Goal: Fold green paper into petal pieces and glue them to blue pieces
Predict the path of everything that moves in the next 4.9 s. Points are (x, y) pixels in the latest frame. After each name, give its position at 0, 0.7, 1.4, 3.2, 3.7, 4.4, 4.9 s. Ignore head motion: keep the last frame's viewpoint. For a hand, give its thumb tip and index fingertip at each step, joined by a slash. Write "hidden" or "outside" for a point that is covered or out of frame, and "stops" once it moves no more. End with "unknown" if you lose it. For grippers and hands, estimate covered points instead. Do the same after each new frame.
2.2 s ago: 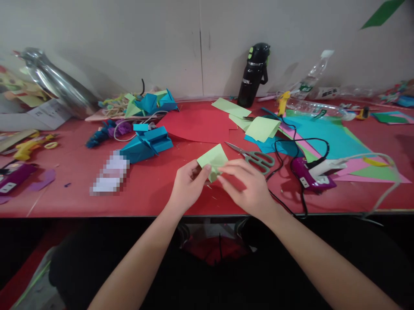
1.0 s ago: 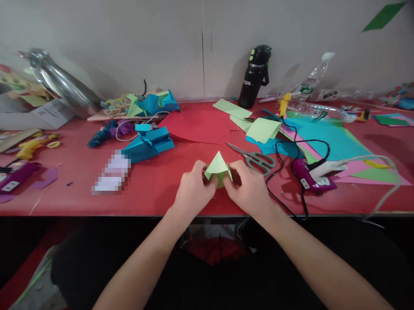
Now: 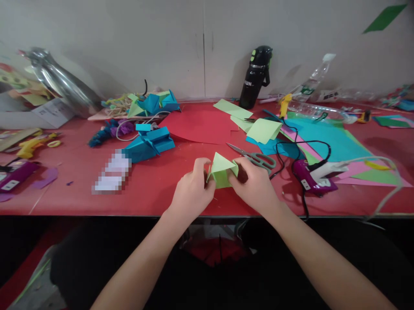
light green folded paper petal: (223, 170) (202, 162) (217, 163) (221, 165) (213, 163) (208, 171) (196, 173)
left hand: (208, 179)/(209, 165) (196, 164)/(194, 152) (210, 178)/(204, 156) (202, 169)/(213, 163) (202, 168)/(200, 164) (213, 195)/(211, 148) (199, 178)/(204, 157)
right hand: (229, 172)/(230, 169) (219, 178)/(220, 165) (226, 175)/(224, 165) (225, 172)/(225, 167) (221, 176)/(221, 171) (219, 171)/(216, 166) (221, 172)/(219, 170)

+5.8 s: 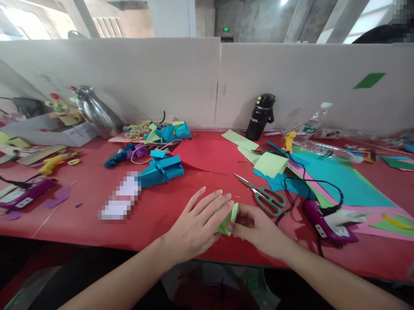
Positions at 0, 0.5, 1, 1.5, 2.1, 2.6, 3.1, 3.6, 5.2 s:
light green folded paper petal: (228, 220) (232, 200) (234, 200) (230, 198) (231, 199) stops
left hand: (219, 226)/(232, 203) (135, 184)/(125, 180) unknown
right hand: (225, 225)/(224, 220) (241, 199)/(245, 209) (241, 198)/(251, 209) (238, 203)/(245, 208) (239, 205)/(243, 208) (239, 205)/(241, 207) (239, 205)/(243, 207) (238, 206)/(242, 206) (239, 206)/(239, 207)

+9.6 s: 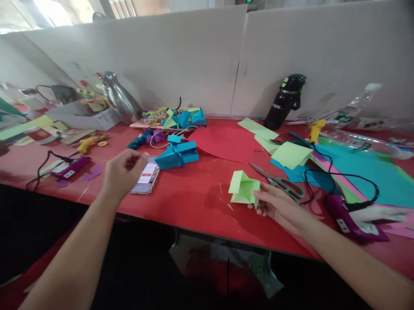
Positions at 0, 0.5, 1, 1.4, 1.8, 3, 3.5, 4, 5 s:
light green folded paper petal: (244, 189) (227, 190) (205, 178) (204, 173) (206, 176) (211, 175) (206, 168) (209, 171) (220, 170)
blue folded paper petal: (186, 152) (186, 152) (186, 152) (186, 152) (184, 153) (246, 196) stops
yellow hot glue gun: (316, 129) (316, 129) (316, 129) (316, 129) (316, 129) (316, 129) (316, 125) (310, 139) (282, 206)
left hand: (150, 158)/(146, 165) (233, 210)/(232, 198) (199, 180)/(208, 176) (201, 180)/(210, 177) (206, 189)/(212, 188) (208, 184)/(218, 180) (199, 178)/(211, 172) (200, 177)/(209, 175) (213, 178)/(218, 176)
right hand: (250, 191)/(248, 190) (229, 190)/(228, 189) (226, 161)/(226, 165) (211, 157)/(209, 152) (191, 150)/(186, 145) (284, 137)/(281, 138) (303, 129)/(310, 127) unknown

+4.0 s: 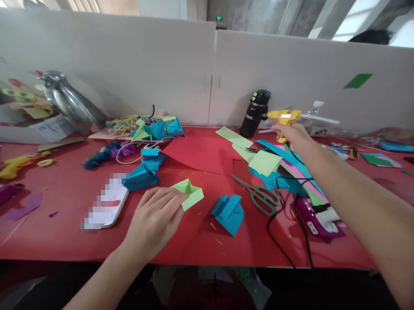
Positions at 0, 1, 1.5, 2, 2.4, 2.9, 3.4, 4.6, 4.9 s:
light green folded paper petal: (188, 194) (201, 192) (208, 200) (208, 201) (209, 201) (209, 201) (201, 199) (195, 196) (193, 194)
yellow hot glue gun: (281, 149) (268, 237) (261, 243) (260, 241) (261, 241) (263, 237) (269, 200) (254, 191) (255, 192)
left hand: (179, 202)/(189, 199) (193, 201)/(199, 199) (200, 210)/(206, 212) (201, 212)/(206, 214) (200, 212)/(207, 215) (199, 213)/(207, 216) (190, 209)/(195, 211) (185, 204)/(191, 205) (185, 203)/(190, 204)

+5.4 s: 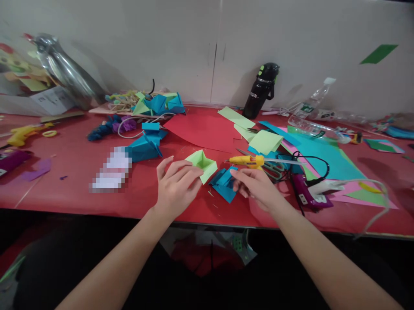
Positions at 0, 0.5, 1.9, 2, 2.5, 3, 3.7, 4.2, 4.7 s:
light green folded paper petal: (202, 165) (201, 162) (202, 162) (203, 163) (204, 163) (203, 161) (202, 160) (211, 162) (222, 165)
blue folded paper petal: (224, 183) (223, 191) (233, 202) (231, 202) (228, 206) (225, 211) (229, 206) (228, 208) (231, 202)
left hand: (194, 175)/(203, 175) (194, 172)/(202, 174) (194, 171)/(200, 173) (193, 170)/(199, 172) (194, 170)/(201, 171) (196, 172)/(201, 170) (196, 173)/(199, 169) (206, 179)/(207, 172) (209, 188)/(216, 179)
right hand: (230, 170)/(237, 186) (232, 177)/(237, 188) (254, 193)/(241, 184) (251, 196)/(236, 185) (235, 187)/(229, 187) (230, 194)/(225, 192) (230, 193)/(227, 187) (232, 191)/(233, 193) (238, 186)/(240, 188)

